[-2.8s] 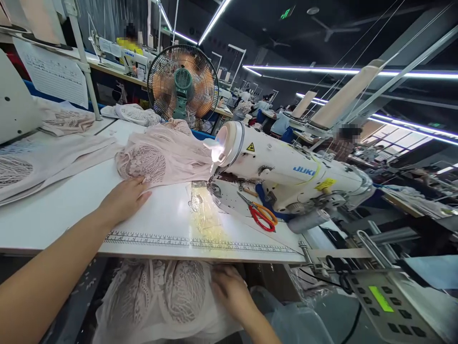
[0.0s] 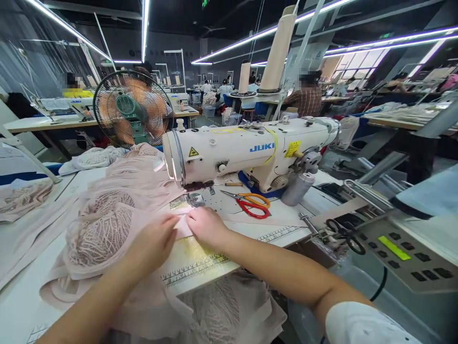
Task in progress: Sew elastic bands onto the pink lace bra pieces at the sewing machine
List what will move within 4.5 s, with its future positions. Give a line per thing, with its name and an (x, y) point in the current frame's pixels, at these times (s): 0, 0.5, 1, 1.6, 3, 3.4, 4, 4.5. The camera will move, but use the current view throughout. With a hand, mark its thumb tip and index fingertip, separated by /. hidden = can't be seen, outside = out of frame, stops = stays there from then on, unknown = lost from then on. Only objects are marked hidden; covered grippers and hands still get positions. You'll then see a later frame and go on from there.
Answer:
pink lace bra piece: (114, 244) (115, 245) (113, 247) (114, 243) (112, 238) (111, 238) (109, 237) (108, 232)
left hand: (159, 227)/(166, 222) (191, 228)/(187, 217) (192, 220)/(187, 210) (193, 226)/(189, 213) (177, 222)/(187, 224) (176, 216)/(185, 217) (169, 211)/(180, 207) (128, 240)/(141, 228)
right hand: (194, 225)/(192, 228) (210, 249)/(204, 242) (204, 255)/(199, 248) (203, 252)/(196, 248) (193, 252)/(187, 243) (193, 253)/(187, 243) (192, 253)/(188, 245) (123, 336)/(130, 314)

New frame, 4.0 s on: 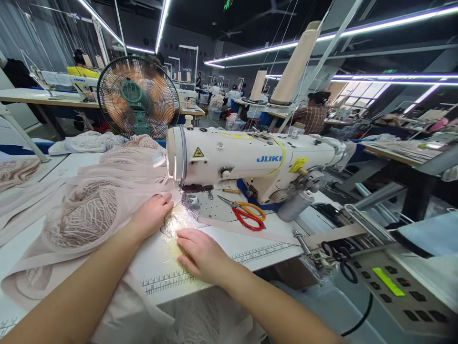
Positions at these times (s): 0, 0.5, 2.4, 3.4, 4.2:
pink lace bra piece: (93, 227) (92, 222) (156, 220) (98, 225) (100, 216)
left hand: (162, 209)/(174, 206) (113, 233)/(129, 221) (166, 188)/(160, 193) (178, 220)/(182, 217) (179, 215)/(181, 214)
right hand: (179, 258)/(176, 248) (90, 339)/(102, 316) (169, 239)/(166, 231) (179, 260)/(177, 254) (182, 249)/(182, 246)

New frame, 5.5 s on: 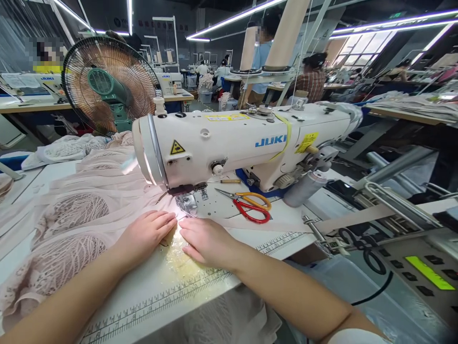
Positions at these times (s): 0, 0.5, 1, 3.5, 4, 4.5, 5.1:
pink lace bra piece: (82, 234) (85, 225) (87, 219) (77, 209) stops
pink lace bra piece: (222, 320) (222, 320) (222, 320) outside outside (99, 269) (70, 280)
pink elastic band: (258, 226) (260, 224) (257, 227) (256, 235) (256, 235) (256, 235) (259, 233)
right hand: (183, 249)/(182, 240) (181, 250)/(187, 243) (183, 268)/(181, 258) outside (191, 270)/(187, 268) (180, 234)/(179, 239) (201, 277)/(190, 264)

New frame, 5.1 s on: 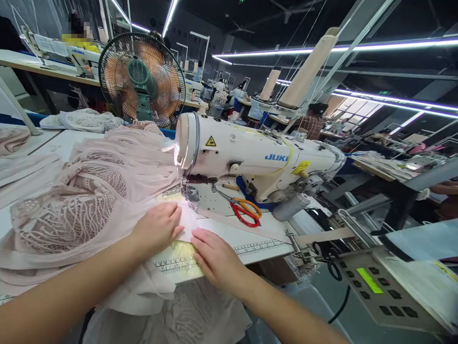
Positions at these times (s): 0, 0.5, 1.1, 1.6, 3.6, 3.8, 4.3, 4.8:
pink lace bra piece: (82, 229) (88, 222) (91, 221) (92, 215) (88, 264) (91, 253) (86, 215) (94, 207)
left hand: (181, 225)/(180, 214) (184, 210)/(178, 203) (175, 212)/(179, 213) (172, 223)/(181, 218) unknown
right hand: (197, 254)/(188, 242) (192, 252)/(189, 233) (181, 244)/(179, 229) (180, 244)/(178, 233) (202, 253)/(200, 258) (204, 236)/(201, 237) (167, 238)/(167, 226) (163, 228)/(159, 215)

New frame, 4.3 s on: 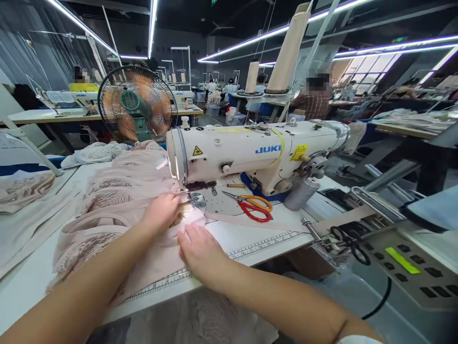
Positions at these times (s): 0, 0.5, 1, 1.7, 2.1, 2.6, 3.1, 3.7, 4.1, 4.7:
pink lace bra piece: (107, 239) (113, 230) (110, 231) (109, 228) (111, 224) (110, 219) (110, 223) (112, 218) (111, 218) (118, 210)
left hand: (177, 206)/(177, 205) (177, 196)/(177, 200) (180, 223)/(187, 217) (182, 218)/(187, 215) (182, 215)/(188, 212) (179, 209)/(186, 207) (184, 230)/(194, 226) (178, 214)/(188, 213) (172, 217)/(179, 220) (127, 230)/(128, 217)
right hand: (181, 248)/(180, 236) (176, 239)/(171, 228) (194, 243)/(193, 242) (196, 243)/(191, 237) (197, 240)/(191, 235) (198, 235)/(193, 229) (198, 240)/(191, 229) (198, 242)/(192, 230) (199, 241)/(192, 230) (199, 240)/(190, 233)

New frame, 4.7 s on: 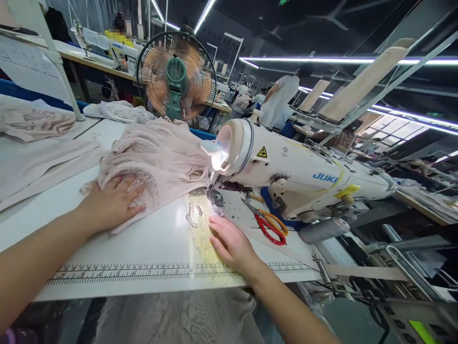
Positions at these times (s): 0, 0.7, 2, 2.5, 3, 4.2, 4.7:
pink lace bra piece: (140, 177) (138, 172) (160, 145) stops
pink lace bra piece: (179, 317) (166, 325) outside (227, 335) (129, 199) (125, 186) (123, 181)
pink elastic band: (268, 245) (270, 240) (270, 240) (270, 240) (270, 240) (284, 245) (282, 244)
left hand: (141, 200)/(142, 187) (135, 190)/(139, 181) unknown
right hand: (214, 238)/(206, 227) (233, 328)/(226, 315) outside (365, 338)/(312, 310) (209, 211)/(201, 210) (222, 234)/(223, 238) (222, 234)/(224, 239)

